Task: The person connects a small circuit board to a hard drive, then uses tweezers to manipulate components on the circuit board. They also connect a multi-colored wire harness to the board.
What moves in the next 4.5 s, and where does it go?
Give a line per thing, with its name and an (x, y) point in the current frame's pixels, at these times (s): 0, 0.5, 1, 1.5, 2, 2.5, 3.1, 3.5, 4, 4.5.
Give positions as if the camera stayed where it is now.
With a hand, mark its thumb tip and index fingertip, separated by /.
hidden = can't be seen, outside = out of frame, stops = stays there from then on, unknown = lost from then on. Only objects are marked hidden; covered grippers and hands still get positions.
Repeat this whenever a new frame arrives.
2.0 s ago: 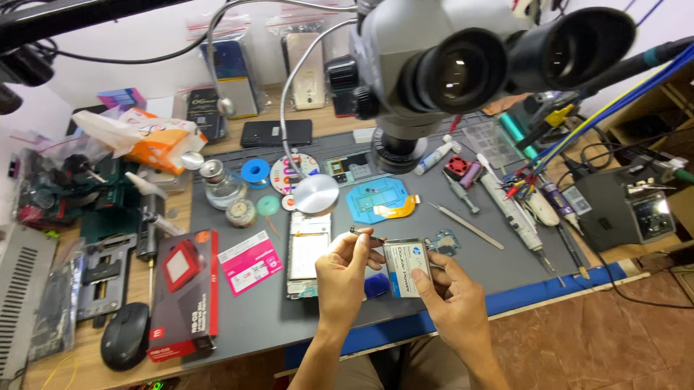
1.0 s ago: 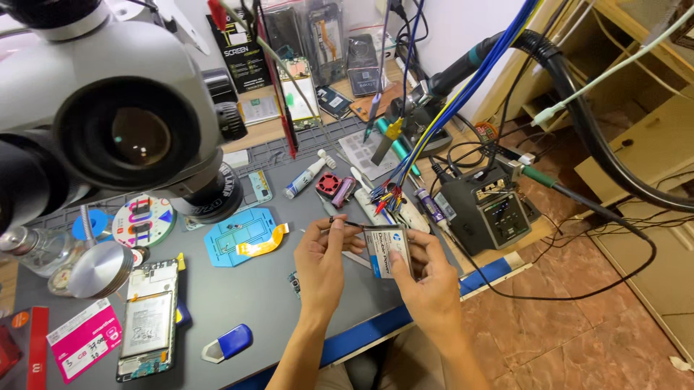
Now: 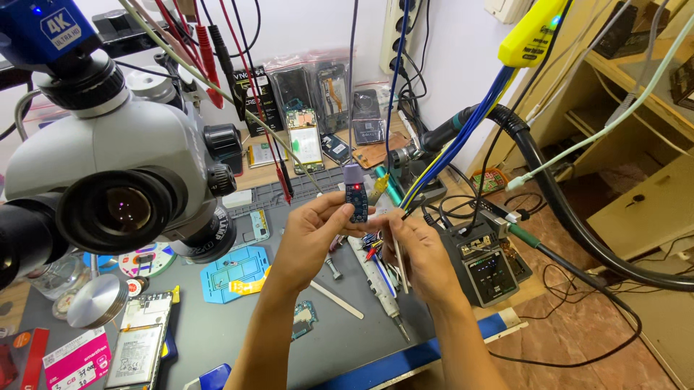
white and blue phone battery: (399, 260) (385, 257) (379, 251) (377, 244) (360, 252) (368, 236) (362, 231) (361, 229) (366, 228) (373, 227)
small blue charging board with LED and cable: (357, 202) (356, 202) (354, 212) (348, 208) (340, 213) (336, 215) (333, 216) (334, 219) stops
left hand: (352, 205)/(364, 191) (364, 223)/(362, 194) (373, 234)/(365, 203) (366, 225)/(352, 195) (336, 220)/(340, 206) (333, 222)/(337, 206) (330, 223)/(334, 205) (331, 226)/(334, 208) (331, 226)/(334, 209) (343, 236)/(345, 213)
right hand: (393, 214)/(371, 223) (381, 222)/(377, 215) (384, 210)/(385, 202) (387, 208)/(380, 206) (362, 231)/(365, 230) (362, 237)/(355, 239) (356, 240)/(349, 243) (348, 241)/(348, 246) (349, 247)/(349, 249) (353, 240)/(352, 247)

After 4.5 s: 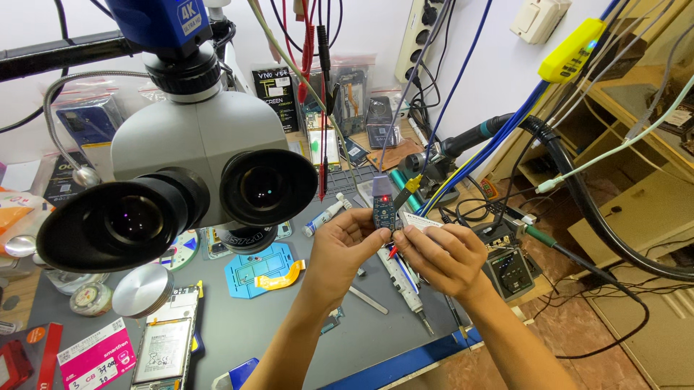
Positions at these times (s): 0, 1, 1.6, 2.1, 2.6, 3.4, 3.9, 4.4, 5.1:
white and blue phone battery: (420, 223) (417, 227) (417, 226) (414, 226) (419, 243) (426, 266) (426, 247) (425, 240) (425, 231)
small blue charging board with LED and cable: (384, 214) (386, 217) (387, 215) (388, 217) (391, 214) (418, 189) (433, 189) stops
left hand: (389, 231)/(387, 210) (390, 235)/(386, 211) (390, 234)/(387, 211) (382, 233)/(386, 210) (384, 230)/(389, 209) (413, 183)/(412, 186) (421, 189)/(408, 190) (421, 188)/(407, 187) (429, 199)/(414, 192)
right hand: (401, 235)/(398, 242) (408, 237)/(400, 241) (407, 234)/(402, 239) (408, 233)/(402, 237) (412, 230)/(407, 228) (436, 228)/(437, 226) (447, 210)/(447, 208) (455, 206)/(453, 202) (455, 194)/(456, 188)

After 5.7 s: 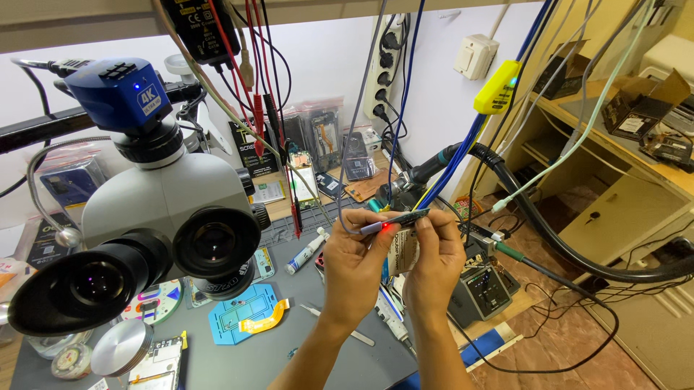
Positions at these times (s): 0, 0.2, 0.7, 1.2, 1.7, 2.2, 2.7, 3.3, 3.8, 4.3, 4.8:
left hand: (396, 228)/(383, 223) (394, 230)/(381, 220) (394, 230)/(378, 220) (394, 230)/(379, 221) (394, 230)/(383, 225) (394, 233)/(384, 226) (396, 237)/(386, 228) (381, 231)/(385, 215) (379, 236)/(380, 221) (383, 242)/(383, 222) (386, 245)/(386, 226)

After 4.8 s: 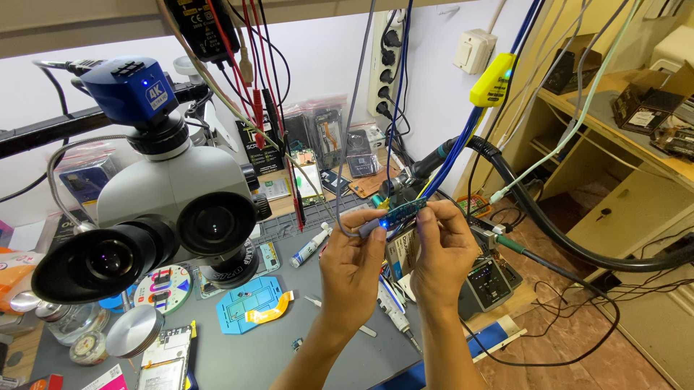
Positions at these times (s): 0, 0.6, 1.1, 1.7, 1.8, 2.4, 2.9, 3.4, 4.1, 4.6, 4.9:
white and blue phone battery: (401, 252) (393, 268) (367, 320) (368, 345) (367, 347) (348, 372) outside (96, 320) outside outside outside
small blue charging board with LED and cable: (402, 214) (406, 218) (399, 252) (415, 293) (414, 292) (408, 349) outside (237, 356) outside outside outside
left hand: (382, 233)/(382, 215) (386, 239)/(397, 225) (370, 260)/(385, 250) (355, 284)/(367, 252) (377, 343)/(366, 275) (354, 380)/(360, 370) outside (181, 353)/(133, 336) outside outside outside
right hand: (425, 211)/(423, 213) (429, 233)/(431, 226) (431, 260)/(411, 248) (430, 326)/(397, 307) (424, 323)/(398, 304) (430, 352)/(402, 333) (415, 331)/(400, 327) (280, 329)/(258, 265) outside outside outside

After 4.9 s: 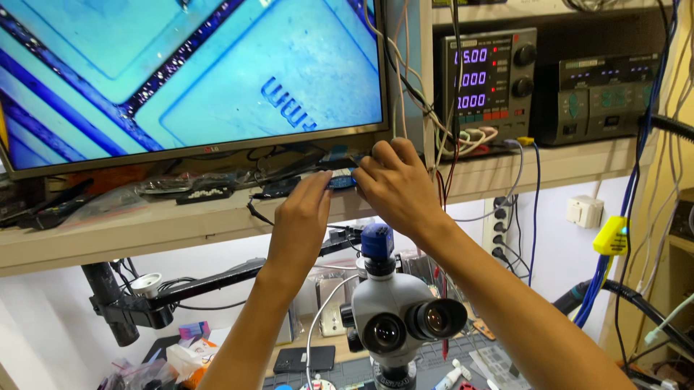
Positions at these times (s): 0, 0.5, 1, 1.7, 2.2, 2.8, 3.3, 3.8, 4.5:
left hand: (327, 191)/(333, 171) (328, 186)/(332, 174) (331, 183)/(332, 171) (337, 220)/(350, 187) outside outside outside outside outside
right hand: (352, 175)/(365, 178) (371, 170)/(370, 171) (373, 174)/(364, 174) (401, 187)/(392, 168) outside outside outside outside outside

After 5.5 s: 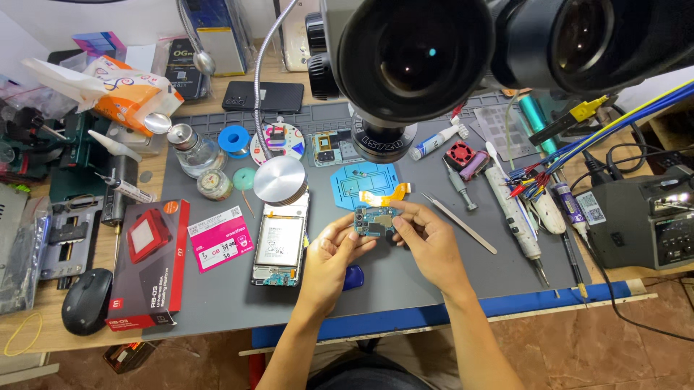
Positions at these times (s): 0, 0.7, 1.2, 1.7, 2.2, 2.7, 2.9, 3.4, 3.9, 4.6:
phone motherboard: (375, 221) (377, 218) (350, 215) (350, 207) (355, 212) (355, 216) stops
metal tweezers: (461, 224) (461, 224) (455, 209) (473, 197) (434, 213) (431, 224) (431, 227) (430, 235) stops
left hand: (353, 234)/(357, 214) (357, 231)/(358, 212) (355, 226)/(345, 212) (354, 221)/(353, 204) (360, 228)/(350, 209) (366, 238)/(350, 211) stops
right hand: (397, 217)/(391, 203) (399, 219)/(393, 201) (448, 216)/(454, 207) (473, 214)/(450, 199) (414, 217)/(416, 215) (412, 222)/(409, 217) (411, 223)/(409, 218) (394, 234)/(408, 226) (393, 232)/(394, 224) (394, 232)/(393, 223)

